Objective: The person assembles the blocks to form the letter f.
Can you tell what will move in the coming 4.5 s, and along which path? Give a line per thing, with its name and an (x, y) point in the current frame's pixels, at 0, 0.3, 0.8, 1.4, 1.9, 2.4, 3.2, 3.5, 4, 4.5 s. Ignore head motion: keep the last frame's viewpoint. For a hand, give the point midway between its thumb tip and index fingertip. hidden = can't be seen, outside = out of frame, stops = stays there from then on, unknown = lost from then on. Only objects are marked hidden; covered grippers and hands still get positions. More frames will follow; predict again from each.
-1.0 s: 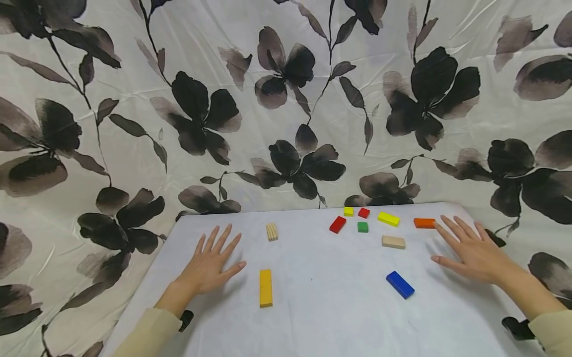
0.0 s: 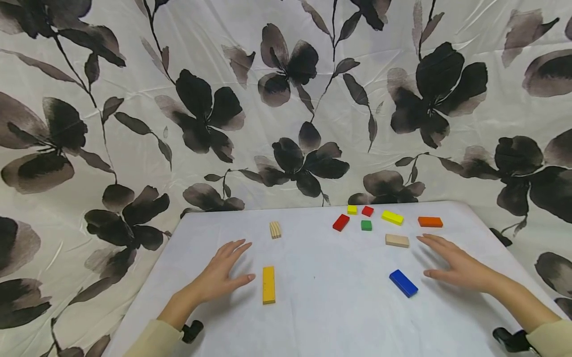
long golden-yellow block: (269, 285) (269, 285) (269, 285) (269, 285) (269, 284) (268, 284) (274, 280) (279, 279) (286, 278) (294, 277)
blue block: (403, 284) (403, 284) (403, 284) (402, 284) (401, 283) (400, 283) (389, 282) (384, 282) (379, 282) (373, 285)
left hand: (246, 257) (248, 263) (254, 273) (259, 278) (263, 282) (263, 282) (268, 278) (273, 278) (280, 277) (287, 276)
right hand: (409, 253) (405, 259) (398, 270) (390, 277) (389, 279) (388, 280) (378, 279) (374, 279) (368, 280) (363, 283)

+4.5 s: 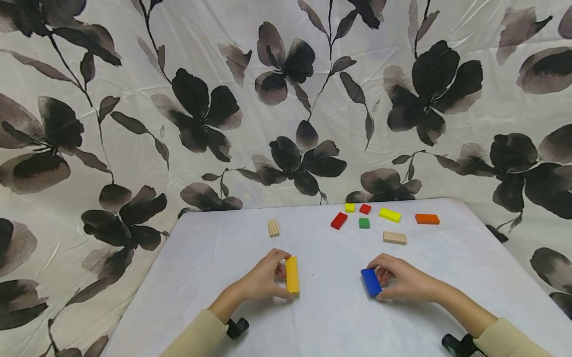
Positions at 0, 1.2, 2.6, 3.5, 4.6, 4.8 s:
long golden-yellow block: (292, 276) (310, 274) (328, 271) stops
blue block: (371, 283) (357, 288) (347, 300) (343, 301) (339, 302) (339, 302)
left hand: (286, 274) (303, 273) (320, 269) (323, 271) (323, 266) (324, 266)
right hand: (361, 280) (348, 286) (338, 299) (332, 301) (331, 294) (329, 293)

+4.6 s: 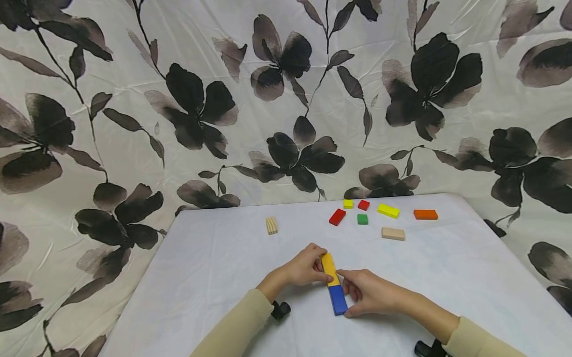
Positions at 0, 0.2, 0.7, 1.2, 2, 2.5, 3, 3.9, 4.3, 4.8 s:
left hand: (322, 263) (322, 263) (323, 263) (323, 264) (323, 263) (320, 264) (318, 266) (318, 272) (321, 274) (325, 277)
right hand: (329, 291) (328, 291) (327, 290) (326, 290) (327, 290) (331, 289) (337, 285) (353, 263) (362, 255) (372, 242)

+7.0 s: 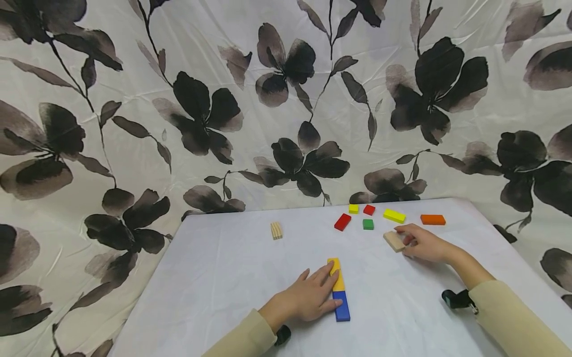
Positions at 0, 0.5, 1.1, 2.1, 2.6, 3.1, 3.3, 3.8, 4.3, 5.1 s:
plain smooth wooden block: (394, 241) (393, 241) (393, 242) (391, 244) (384, 244) (371, 245) (368, 244) (359, 245) (348, 245) (337, 247)
right hand: (387, 240) (384, 241) (383, 241) (382, 244) (374, 244) (362, 245) (358, 245) (350, 245) (339, 245) (329, 247)

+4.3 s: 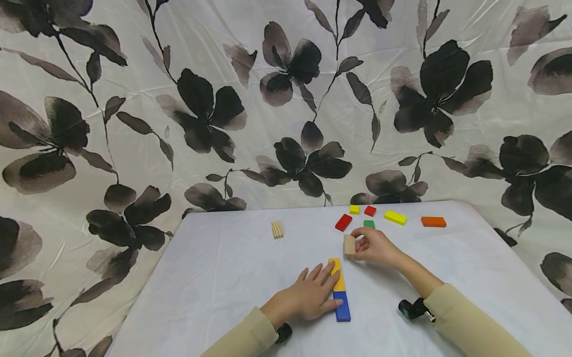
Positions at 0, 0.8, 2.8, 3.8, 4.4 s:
plain smooth wooden block: (349, 245) (339, 247) (331, 248) stops
right hand: (340, 245) (331, 247) (325, 245) (338, 243) (363, 242)

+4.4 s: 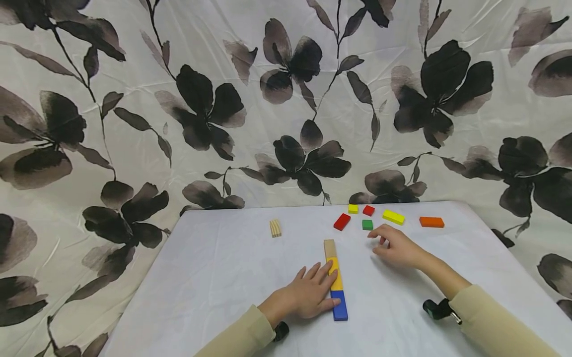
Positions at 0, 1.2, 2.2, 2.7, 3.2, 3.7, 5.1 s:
orange block: (432, 222) (432, 222) (430, 222) (429, 223) (429, 224) (425, 225) (395, 231)
right hand: (361, 242) (419, 223) (418, 221) (418, 223) (416, 224) (412, 224) (381, 231)

